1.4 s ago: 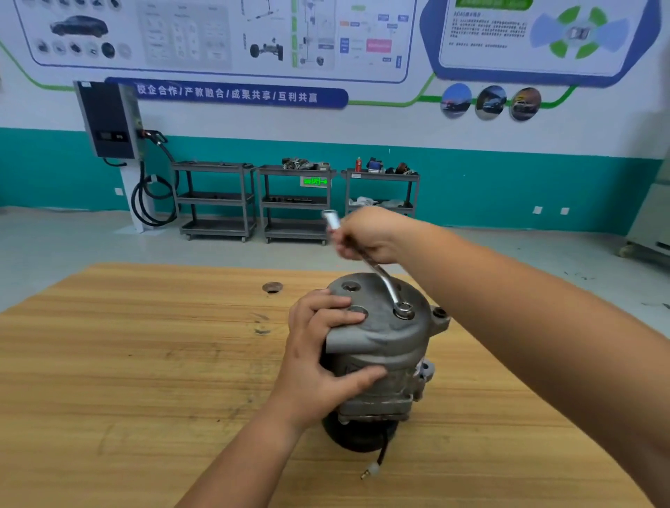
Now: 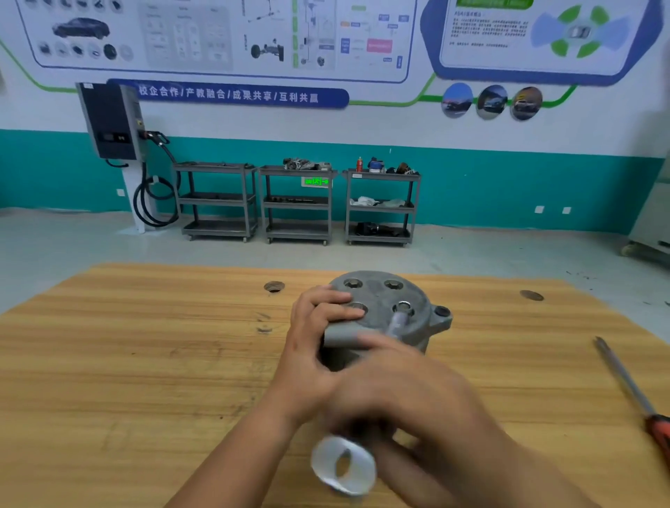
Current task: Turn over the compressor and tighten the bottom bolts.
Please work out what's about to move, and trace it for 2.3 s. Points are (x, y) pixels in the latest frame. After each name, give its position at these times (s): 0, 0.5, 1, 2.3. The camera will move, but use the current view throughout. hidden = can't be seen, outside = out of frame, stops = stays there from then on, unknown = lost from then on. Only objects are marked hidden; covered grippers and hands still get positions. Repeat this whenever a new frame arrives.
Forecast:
silver ring wrench: hidden (425, 267) (284, 300) (432, 262)

